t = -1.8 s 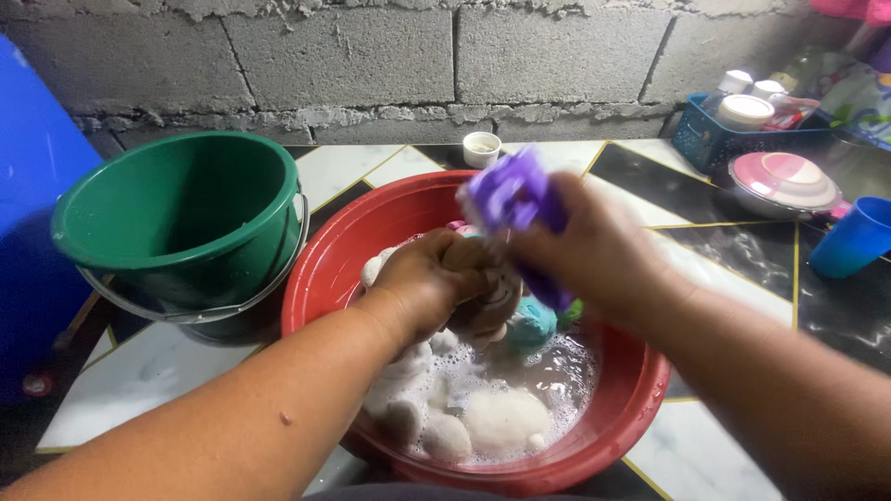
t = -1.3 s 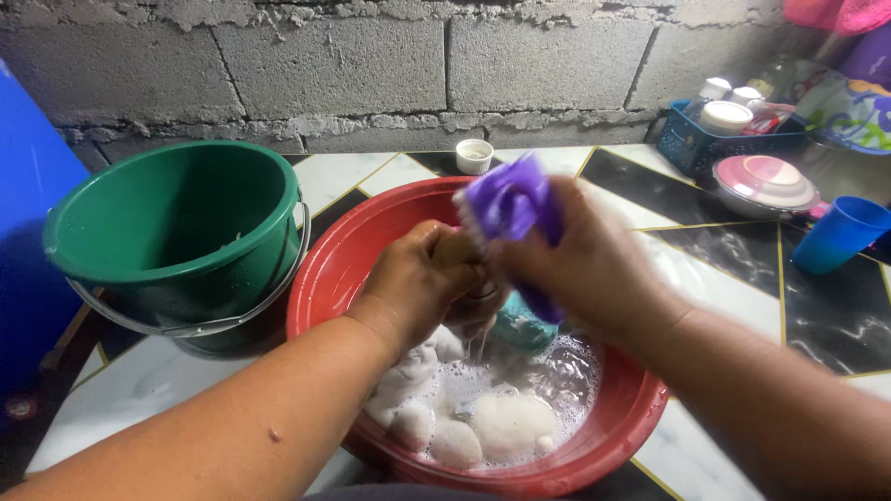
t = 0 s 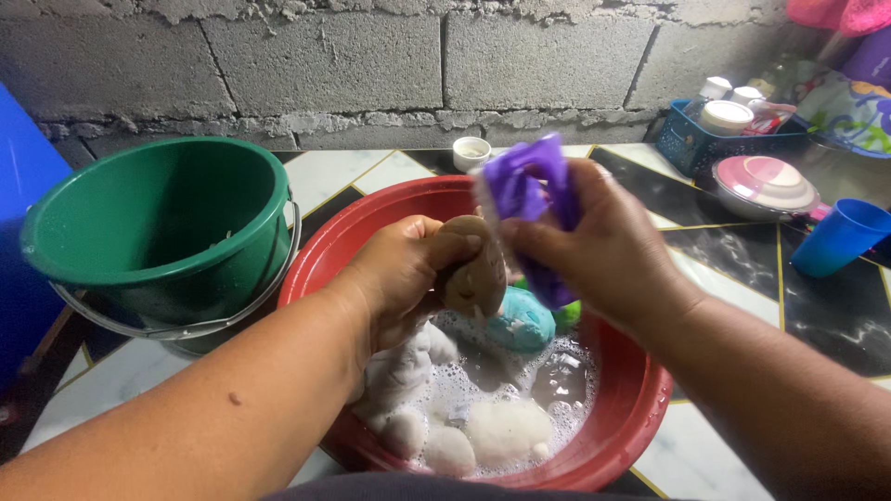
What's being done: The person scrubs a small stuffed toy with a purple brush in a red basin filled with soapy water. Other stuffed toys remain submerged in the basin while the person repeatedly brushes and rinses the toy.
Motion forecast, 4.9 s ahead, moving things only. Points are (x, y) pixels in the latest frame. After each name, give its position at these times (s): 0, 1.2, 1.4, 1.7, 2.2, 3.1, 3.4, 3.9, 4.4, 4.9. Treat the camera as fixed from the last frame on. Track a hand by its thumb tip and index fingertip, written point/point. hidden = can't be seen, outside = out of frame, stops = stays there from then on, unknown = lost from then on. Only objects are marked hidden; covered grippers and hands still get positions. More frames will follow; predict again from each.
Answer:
brown round plush monkey toy: (471, 267) (454, 261) (450, 248) (453, 255) (448, 244) (443, 212) (453, 205) (451, 206) (455, 214) (463, 235)
purple scrub brush: (529, 216) (513, 263) (538, 267) (510, 269) (510, 269) (539, 270) (547, 233) (548, 231) stops
left hand: (483, 228)/(497, 257) (453, 220)/(453, 228) (452, 207)/(455, 235) (460, 209)/(461, 218) (457, 191)/(475, 208) (446, 201)/(456, 189) (457, 194)/(462, 176) (457, 198)/(457, 171) (460, 210)/(484, 184) (465, 236)/(481, 195)
right hand: (515, 234)/(543, 189) (495, 292)/(527, 235) (516, 292)/(541, 246) (489, 308)/(524, 244) (493, 321)/(523, 251) (511, 301)/(541, 237) (514, 265)/(557, 214) (519, 259)/(561, 219) (525, 244)/(566, 214) (522, 249)/(572, 199)

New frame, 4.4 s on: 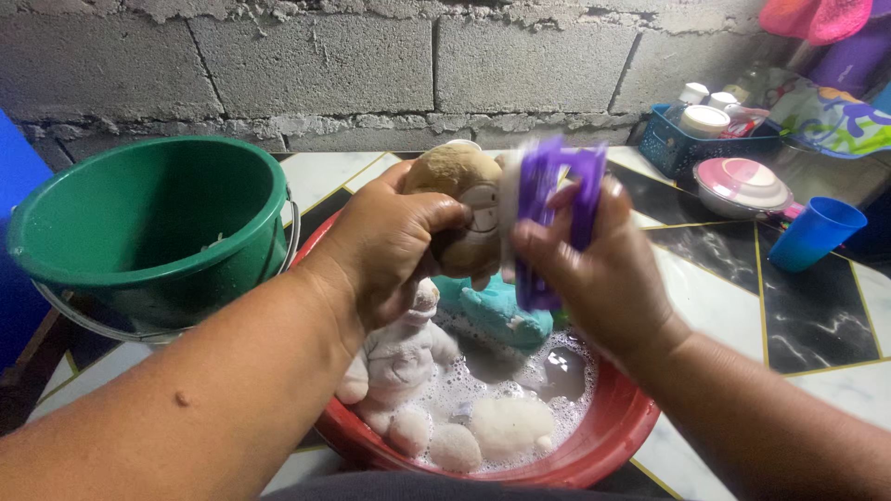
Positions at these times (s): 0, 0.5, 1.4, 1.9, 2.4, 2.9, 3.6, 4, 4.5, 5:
brown round plush monkey toy: (458, 210) (465, 232) (465, 252) (471, 272) (464, 257) (450, 222) (440, 194) (440, 196) (437, 199) (432, 198)
purple scrub brush: (548, 218) (546, 222) (533, 210) (518, 210) (550, 207) (560, 229) (544, 218) (543, 214) (524, 247) (512, 271)
left hand: (464, 206)/(486, 181) (467, 232)/(482, 193) (504, 238)/(507, 223) (481, 263)/(492, 232) (468, 252)/(485, 212) (435, 195)/(455, 169) (422, 160)/(445, 135) (426, 161)/(436, 151) (426, 166)/(438, 154) (402, 148)/(430, 159)
right hand: (525, 239)/(562, 211) (522, 245)/(568, 197) (506, 255)/(520, 191) (513, 271)/(518, 181) (532, 258)/(549, 185) (527, 232)/(528, 186) (508, 253)/(545, 201) (517, 255)/(552, 207) (489, 282)/(529, 213) (477, 311)/(509, 232)

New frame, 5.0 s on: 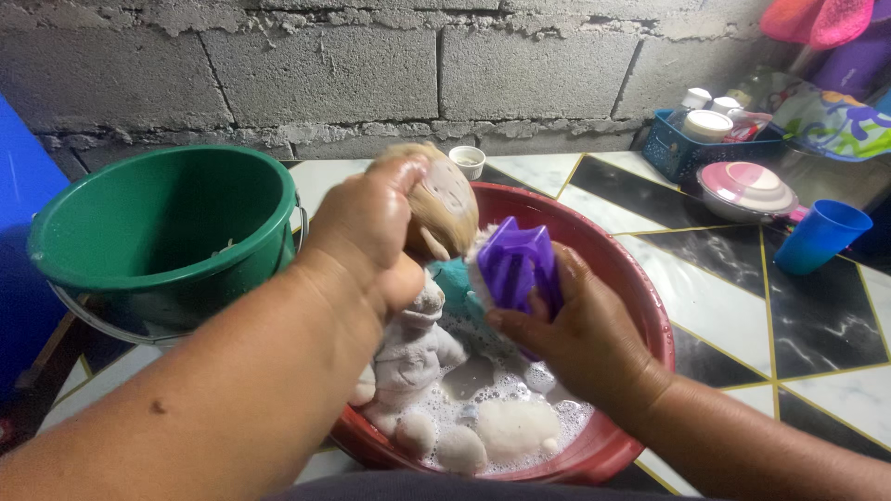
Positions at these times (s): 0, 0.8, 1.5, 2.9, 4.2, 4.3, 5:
brown round plush monkey toy: (436, 205) (447, 213) (437, 207) (449, 257) (446, 210) (452, 219) (461, 232)
purple scrub brush: (515, 274) (502, 229) (517, 261) (497, 205) (569, 218) (564, 204) (551, 225)
left hand: (407, 156)/(434, 166) (433, 160)/(456, 179) (396, 134)/(441, 164) (500, 265)/(490, 256) (426, 163)/(457, 151) (432, 171)/(459, 161) (494, 256)/(501, 233)
right hand: (481, 314)/(512, 236) (482, 288)/(516, 234) (502, 304)/(523, 258) (494, 278)/(500, 196) (556, 228)/(544, 189) (544, 218)/(546, 169) (536, 224)/(532, 179)

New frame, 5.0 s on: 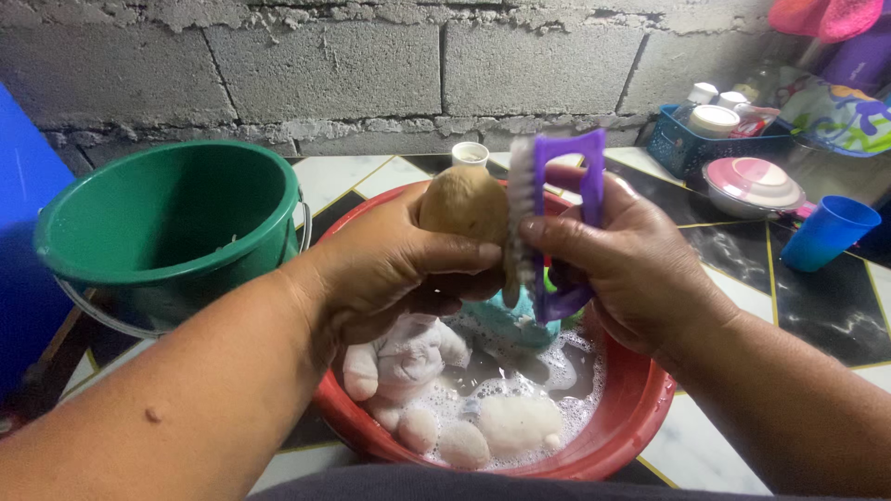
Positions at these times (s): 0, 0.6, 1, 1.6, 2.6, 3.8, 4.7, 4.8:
brown round plush monkey toy: (462, 228) (454, 232) (450, 222) (436, 190) (454, 210) (471, 244) (460, 249) (453, 233)
purple scrub brush: (554, 223) (538, 261) (529, 258) (548, 265) (568, 229) (554, 251) (526, 216) (535, 252)
left hand: (495, 253)/(503, 231) (471, 234)/(472, 202) (468, 229)/(462, 198) (434, 168)/(452, 173) (445, 195)/(478, 203) (483, 251)/(506, 236) (495, 267)/(502, 262) (476, 237)/(485, 236)
right hand: (538, 221)/(535, 175) (517, 297)/(539, 237) (505, 290)/(524, 235) (517, 273)/(517, 241) (552, 231)/(553, 188) (546, 251)/(529, 209) (506, 269)/(537, 216) (513, 296)/(528, 240)

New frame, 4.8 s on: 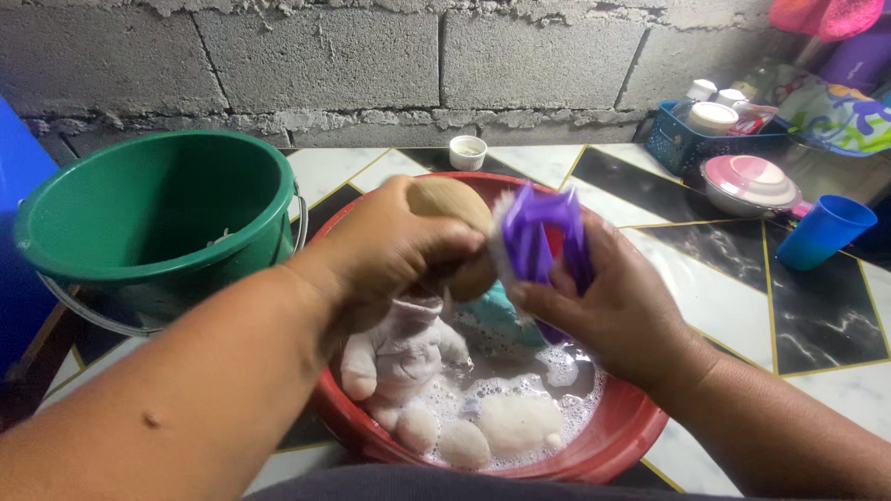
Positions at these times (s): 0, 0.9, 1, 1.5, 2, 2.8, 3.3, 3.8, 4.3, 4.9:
brown round plush monkey toy: (454, 232) (456, 215) (448, 204) (437, 213) (441, 216) (437, 198) (437, 204) (439, 216) (437, 221) (446, 211)
purple scrub brush: (537, 252) (553, 230) (541, 260) (534, 257) (540, 233) (527, 246) (537, 223) (540, 220) (536, 215) (528, 247)
left hand: (478, 237)/(487, 235) (457, 152)/(500, 182) (428, 161)/(457, 183) (430, 167)/(455, 178) (423, 166)/(443, 178) (432, 137)/(442, 162) (435, 152)/(455, 185) (441, 170)/(465, 202) (448, 162)/(472, 208) (469, 133)/(465, 188)
right hand: (514, 297)/(530, 239) (531, 264)/(540, 200) (510, 287)/(521, 234) (507, 294)/(530, 242) (525, 282)/(554, 227) (501, 290)/(520, 231) (510, 263)/(530, 202) (517, 258)/(543, 212) (511, 253)/(545, 198) (511, 300)/(531, 243)

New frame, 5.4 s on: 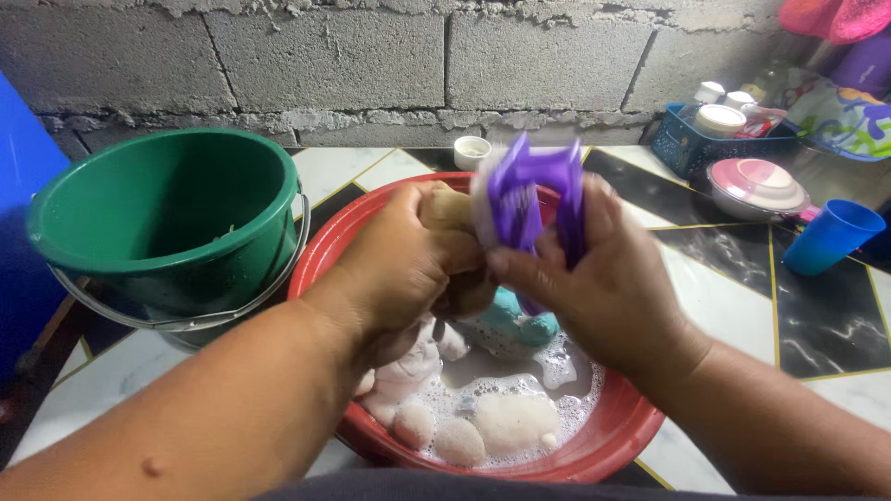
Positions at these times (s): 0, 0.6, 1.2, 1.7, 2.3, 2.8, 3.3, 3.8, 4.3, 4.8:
brown round plush monkey toy: (455, 244) (455, 225) (438, 207) (448, 221) (422, 207) (425, 217) (431, 218) (429, 212) (425, 221) (434, 211)
purple scrub brush: (529, 213) (543, 249) (563, 235) (556, 212) (552, 226) (527, 254) (527, 251) (525, 252) (513, 264) (535, 270)
left hand: (514, 247)/(507, 240) (468, 223)/(465, 170) (439, 198)/(461, 170) (465, 206)/(477, 193) (427, 180)/(436, 193) (422, 198)/(438, 211) (434, 203)/(447, 214) (434, 189)/(443, 205) (438, 197)/(442, 202) (427, 192)/(439, 194)
right hand: (500, 265)/(537, 206) (519, 295)/(543, 241) (532, 250)/(531, 203) (531, 220)/(529, 167) (524, 249)/(537, 210) (501, 293)/(517, 237) (504, 297)/(524, 233) (500, 299)/(524, 237) (486, 312)/(512, 242) (507, 302)/(530, 249)

